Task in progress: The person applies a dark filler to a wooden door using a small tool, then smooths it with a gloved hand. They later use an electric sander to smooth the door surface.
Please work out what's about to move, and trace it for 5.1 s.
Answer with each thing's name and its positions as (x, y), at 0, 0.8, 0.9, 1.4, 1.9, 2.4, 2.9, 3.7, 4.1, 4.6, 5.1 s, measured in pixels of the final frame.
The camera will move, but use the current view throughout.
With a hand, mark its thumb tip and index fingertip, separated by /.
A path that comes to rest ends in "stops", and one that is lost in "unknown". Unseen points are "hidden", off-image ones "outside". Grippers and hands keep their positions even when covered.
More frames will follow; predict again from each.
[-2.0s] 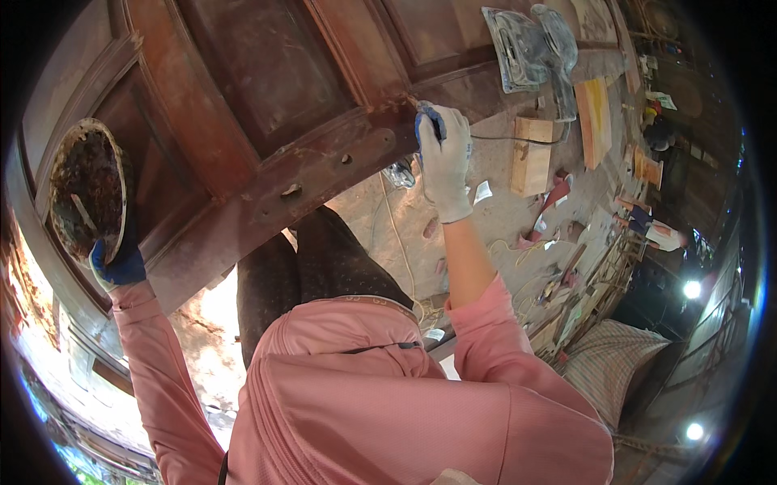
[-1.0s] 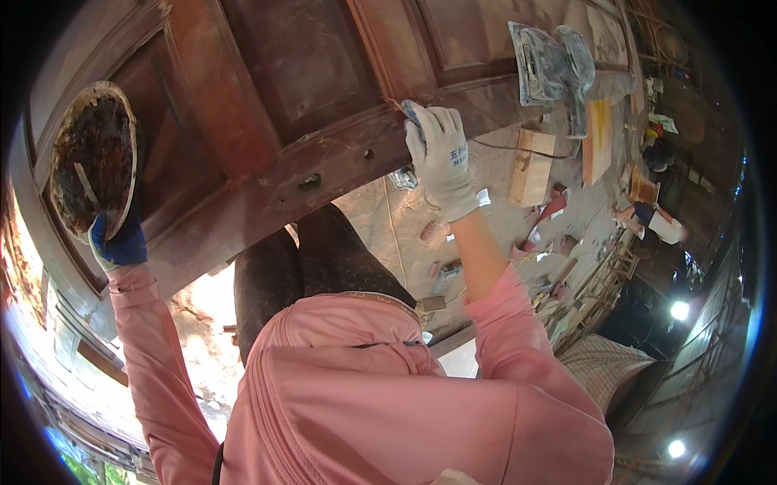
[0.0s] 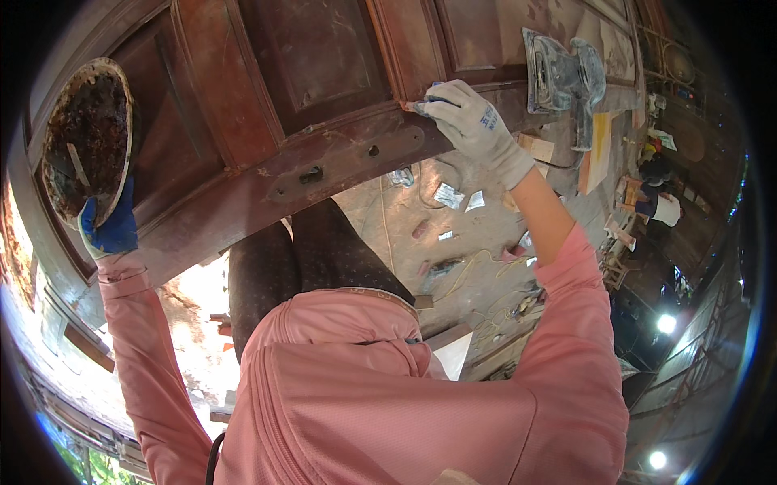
small putty knife: (415, 107) (412, 101) (411, 101) (420, 112) (407, 111) (403, 117) (410, 111) (410, 119) (413, 122) (422, 110) (402, 120)
left hand: (90, 203)/(85, 173) (88, 201)/(85, 172) (88, 203)/(85, 172) (91, 203)/(90, 169) (93, 204)/(95, 175) (101, 199)/(101, 170) (97, 201)/(94, 169) (94, 205)/(92, 173) stops
right hand: (437, 120)/(420, 106) (435, 114)/(419, 101) (436, 114)/(421, 100) (419, 129)/(422, 109) (397, 136)/(407, 113) (399, 143)/(406, 121) (405, 129)/(414, 112) (407, 143)/(411, 122) (411, 144)/(414, 123) (422, 127)/(425, 110) (393, 144)/(401, 128)

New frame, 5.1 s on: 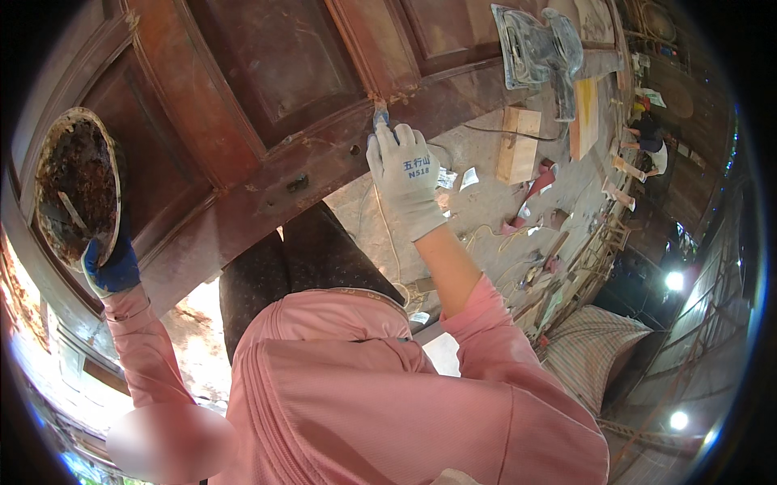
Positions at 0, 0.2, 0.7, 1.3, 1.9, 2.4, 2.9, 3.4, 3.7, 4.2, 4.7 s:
small putty knife: (380, 114) (386, 117) (386, 110) (398, 105) (400, 103) (386, 94) (319, 128) (323, 115) (358, 99) (371, 81) (369, 79)
left hand: (92, 245)/(89, 216) (92, 242)/(87, 212) (93, 243)/(88, 211) (150, 237)/(156, 214) (318, 229)/(312, 166) unknown
right hand: (374, 139)/(380, 123) (380, 140)/(388, 121) (384, 131)/(389, 111) (402, 126)/(400, 106) (409, 118)/(401, 99) (398, 118)/(393, 100) (340, 145)/(327, 126) (344, 127)/(331, 109) (369, 106)/(362, 92) (390, 91)/(378, 77) (388, 90)/(377, 77)

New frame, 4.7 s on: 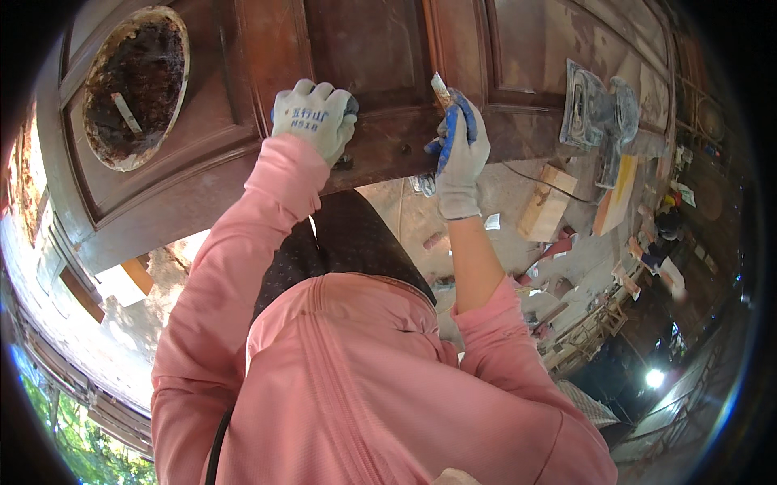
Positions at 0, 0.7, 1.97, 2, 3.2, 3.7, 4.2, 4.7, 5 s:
small putty knife: (442, 91) (379, 111) (198, 38) (197, 37) (348, 102) (343, 119) (341, 123) stops
left hand: (345, 118)/(346, 104) (249, 191)/(230, 158) (284, 162)/(265, 134) (284, 162)/(265, 133) (269, 159)/(252, 129) (320, 167)/(308, 135) (315, 168)/(305, 142) unknown
right hand: (456, 107)/(449, 92) (398, 124)/(392, 109) (189, 25)/(199, 19) (189, 25)/(198, 20) (373, 115)/(361, 96) (367, 139)/(352, 119) stops

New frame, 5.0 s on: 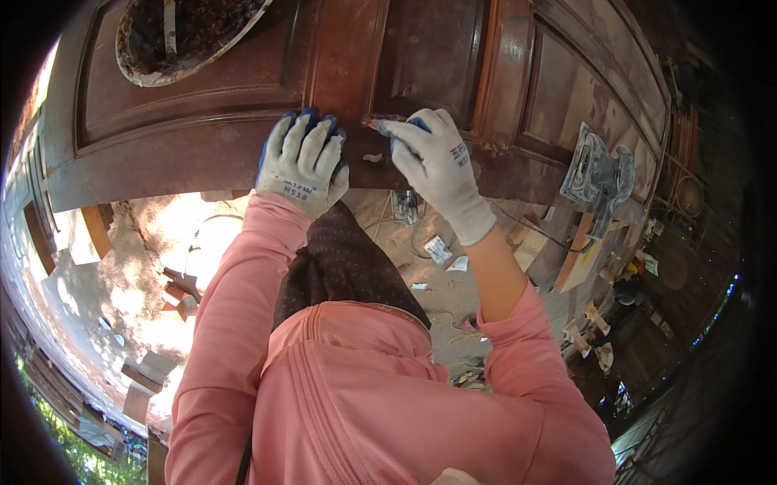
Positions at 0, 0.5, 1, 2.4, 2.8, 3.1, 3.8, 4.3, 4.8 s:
small putty knife: (378, 125) (387, 117) (392, 114) (391, 108) (390, 109) (393, 117) (373, 129) (389, 111) (378, 120)
right hand: (397, 142)/(388, 123) (401, 137)/(396, 117) (402, 135)/(399, 115) (403, 94)/(406, 99) (401, 101)/(405, 111) (400, 126)/(404, 120) (369, 155)/(381, 133) (402, 101)/(403, 113) (378, 139)/(387, 120)

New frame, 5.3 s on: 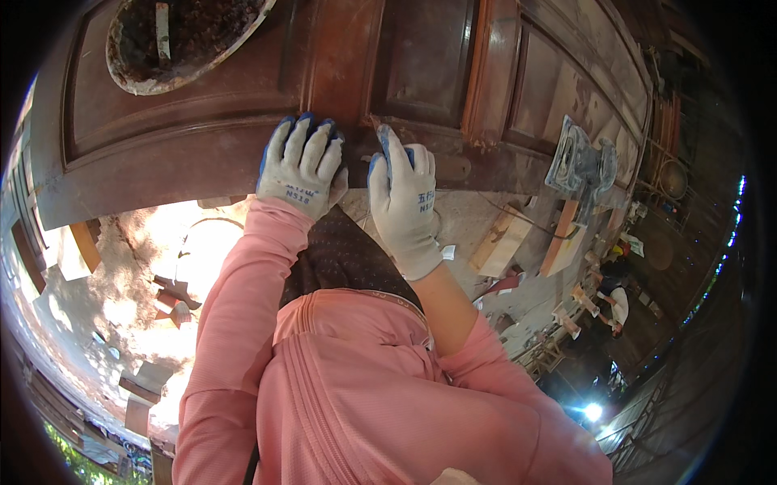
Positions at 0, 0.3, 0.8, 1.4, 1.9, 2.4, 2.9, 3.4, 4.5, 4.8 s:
small putty knife: (379, 127) (369, 131) (381, 128) (380, 133) (385, 127) (378, 126) (368, 131) (415, 119) (441, 119) (474, 121)
left hand: (336, 170)/(335, 135) (335, 169)/(334, 136) (337, 169)/(338, 137) (334, 169)/(336, 135) (334, 168)/(335, 136) (335, 168)/(335, 138) (335, 169)/(334, 138) (348, 181)/(361, 146) (304, 158)/(307, 120) (371, 211)/(369, 166)
right hand: (373, 162)/(382, 131) (375, 161)/(375, 135) (386, 154)/(384, 131) (392, 149)/(390, 134) (397, 137)/(397, 128) (391, 135)/(390, 125) (377, 161)/(375, 137) (422, 145)/(422, 122) (451, 137)/(448, 117) (489, 143)/(479, 124)

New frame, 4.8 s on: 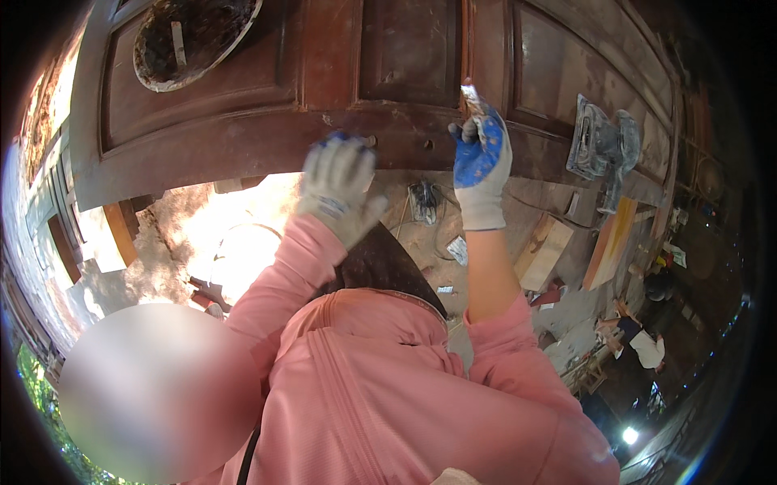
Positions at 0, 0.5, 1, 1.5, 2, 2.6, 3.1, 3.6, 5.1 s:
small putty knife: (471, 99) (484, 219) (487, 239) (516, 205) (527, 144) (495, 124) (509, 121) (516, 123) (546, 104)
left hand: (376, 197)/(369, 152) (304, 224)/(294, 228) (288, 131)/(265, 94) (295, 126)/(269, 96) (437, 165)/(439, 118) (467, 168)/(459, 115) (468, 166)/(462, 116) (513, 161)/(502, 127) (495, 74)/(496, 64)
right hand: (490, 120)/(477, 103) (493, 228)/(486, 231) (497, 254)/(490, 249) (523, 214)/(515, 202) (538, 157)/(527, 146) (505, 145)/(501, 127) (524, 131)/(514, 119) (532, 141)/(521, 126) (544, 116)/(550, 103)

